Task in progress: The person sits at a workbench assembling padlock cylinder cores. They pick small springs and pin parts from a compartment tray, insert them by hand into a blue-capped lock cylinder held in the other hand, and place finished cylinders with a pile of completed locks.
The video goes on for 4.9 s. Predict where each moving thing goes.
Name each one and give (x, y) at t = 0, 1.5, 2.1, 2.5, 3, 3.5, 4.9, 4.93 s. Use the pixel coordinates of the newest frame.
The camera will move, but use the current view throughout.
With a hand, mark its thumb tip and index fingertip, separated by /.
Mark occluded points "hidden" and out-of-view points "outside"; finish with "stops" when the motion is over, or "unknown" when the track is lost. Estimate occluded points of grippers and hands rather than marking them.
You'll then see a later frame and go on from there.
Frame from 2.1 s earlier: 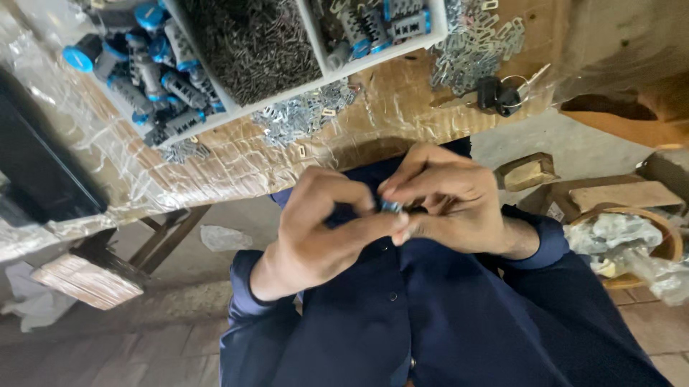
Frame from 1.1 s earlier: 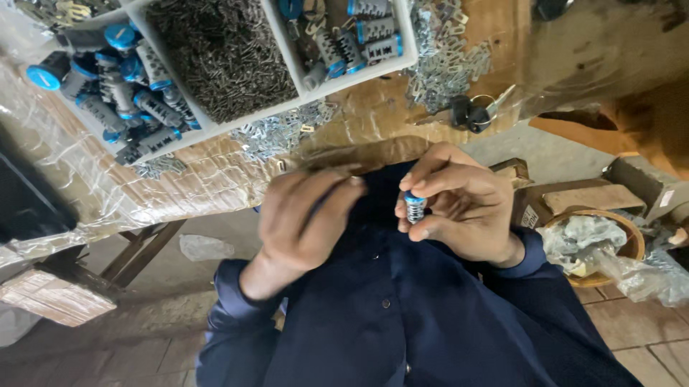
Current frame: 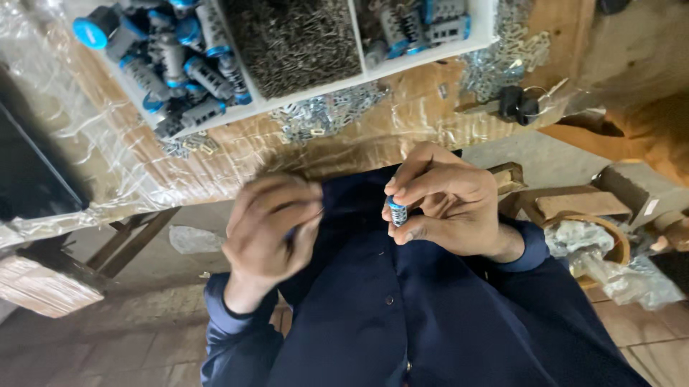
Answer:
blue-capped lock cylinder: (398, 212) (461, 197) (403, 204) (425, 204) (431, 198) (528, 179) (394, 214) (395, 216)
black-headed keys on a ring: (520, 104) (520, 104) (520, 104) (520, 104) (520, 104) (520, 104) (352, 253) (358, 262)
left hand: (325, 198)/(317, 200) (411, 166)/(419, 157) (396, 207)/(386, 206) (418, 215)/(434, 209) (439, 209)/(434, 198) (479, 195)/(501, 164) (376, 239)/(363, 239) (377, 242)/(367, 243)
right hand: (400, 232)/(401, 198) (454, 220)/(466, 181) (405, 234)/(410, 188) (429, 230)/(433, 189) (433, 230)/(442, 186) (539, 197)/(534, 160) (404, 209)/(402, 205) (406, 213)/(404, 208)

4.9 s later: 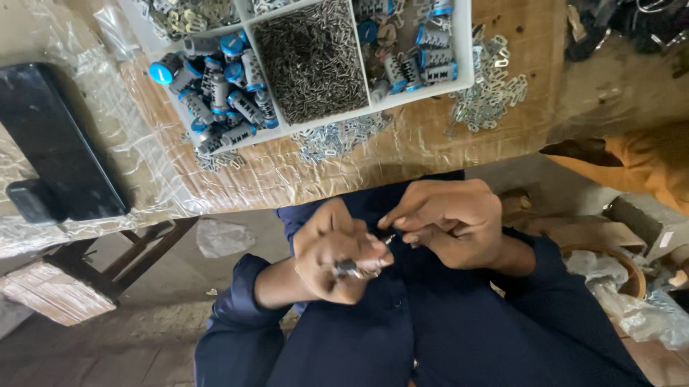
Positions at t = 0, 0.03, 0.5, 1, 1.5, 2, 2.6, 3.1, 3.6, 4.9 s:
blue-capped lock cylinder: (398, 231) (399, 233) (402, 240) (375, 223) (402, 214) (388, 189) (386, 186) (381, 173) (379, 171) (389, 180)
black-headed keys on a ring: (360, 266) (364, 274) (372, 271) (320, 234) (308, 235) (341, 247) (359, 247) (358, 228) (362, 228) (341, 227)
left hand: (381, 254)/(369, 253) (382, 257)/(373, 256) (381, 263)/(384, 264) (352, 226)/(344, 214) (346, 228)/(340, 214) (371, 218)/(366, 207) (378, 198)/(375, 199) (381, 188)/(371, 188) (376, 180)/(377, 181) (368, 201)/(356, 191)
right hand: (407, 228)/(406, 223) (410, 231)/(408, 227) (408, 241)/(408, 234) (371, 233)/(375, 208) (394, 206)/(402, 199) (391, 190)/(399, 184) (386, 192)/(399, 185) (381, 180)/(392, 174) (378, 174)/(393, 171) (387, 181)/(396, 174)

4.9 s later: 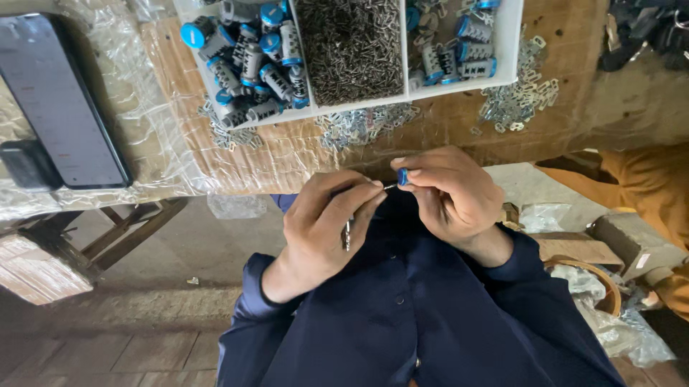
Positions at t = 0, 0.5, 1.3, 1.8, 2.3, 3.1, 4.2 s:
blue-capped lock cylinder: (405, 176) (416, 155) (425, 147) (407, 185) (363, 188) (416, 210) hidden
black-headed keys on a ring: (352, 220) (400, 200) (382, 200) (370, 200) (383, 206) (402, 213) hidden
left hand: (381, 196)/(373, 185) (402, 197)/(414, 176) (419, 177)/(430, 162) (380, 208)/(367, 189) (344, 210)/(335, 202) (424, 231)/(404, 192) (292, 160)/(262, 148)
right hand: (402, 177)/(414, 171) (427, 159)/(427, 154) (444, 154)/(440, 147) (402, 181)/(419, 169) (363, 186)/(368, 178) (423, 209)/(428, 206) (425, 229)/(453, 213)

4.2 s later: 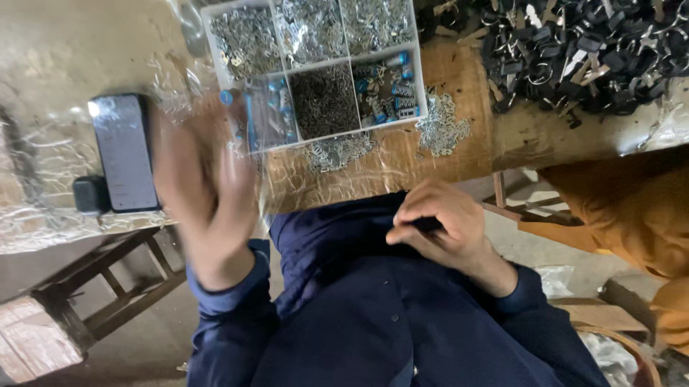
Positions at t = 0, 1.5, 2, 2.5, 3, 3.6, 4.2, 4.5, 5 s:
left hand: (277, 150)/(260, 146) (334, 96)/(325, 82) (333, 94)/(329, 79) (336, 99)/(329, 82) (334, 102)/(326, 88) (338, 89)/(326, 83) (332, 92)/(327, 75) (330, 89)/(320, 79) (332, 105)/(313, 96)
right hand: (388, 235)/(406, 217) (348, 106)/(347, 67) (346, 112)/(349, 79) (347, 107)/(345, 90) (346, 105)/(342, 88) (354, 97)/(357, 61) (348, 99)/(356, 63) (352, 99)/(357, 67) (349, 119)/(353, 89)

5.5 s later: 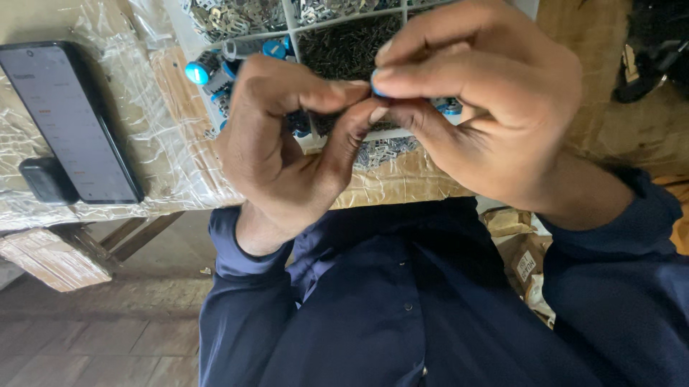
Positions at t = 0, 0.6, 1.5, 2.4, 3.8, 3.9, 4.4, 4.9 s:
blue-capped lock cylinder: (381, 89) (401, 61) (384, 88) (382, 85) (389, 84) (386, 83) (399, 60) (392, 89)
left hand: (374, 86)/(339, 86) (361, 77)/(360, 56) (371, 98)/(352, 102) (361, 106)/(331, 97) (375, 92)/(336, 93) (379, 94)/(340, 92) (358, 76)/(350, 65) (362, 99)/(325, 95)
right hand: (388, 98)/(394, 73) (409, 85)/(421, 32) (390, 95)/(393, 77) (394, 89)/(388, 80) (394, 97)/(400, 66) (390, 93)/(395, 57) (403, 84)/(419, 36) (375, 110)/(404, 70)

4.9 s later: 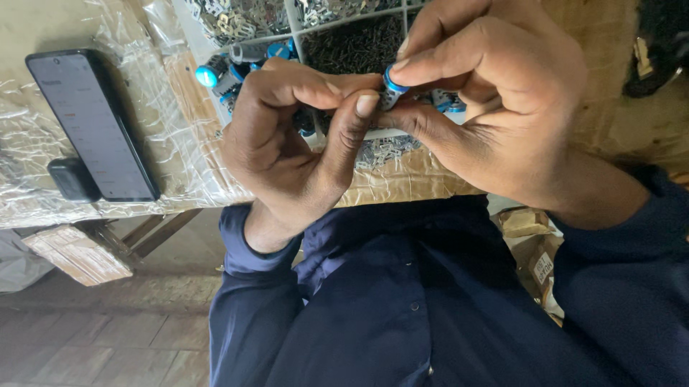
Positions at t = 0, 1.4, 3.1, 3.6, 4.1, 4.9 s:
blue-capped lock cylinder: (394, 87) (401, 77) (469, 237) (470, 235) (641, 222) (566, 239)
black-headed keys on a ring: hidden hidden hidden hidden (559, 167) (542, 154)
left hand: (365, 98)/(328, 94) (370, 105)/(331, 82) (502, 89)/(503, 72) (471, 110)/(459, 98) (473, 197)/(485, 190) (437, 211)/(455, 194)
right hand: (378, 108)/(405, 68) (405, 86)/(416, 46) (456, 253)/(478, 232) (456, 250)/(479, 232) (588, 224)/(670, 205) (539, 256)/(595, 228)

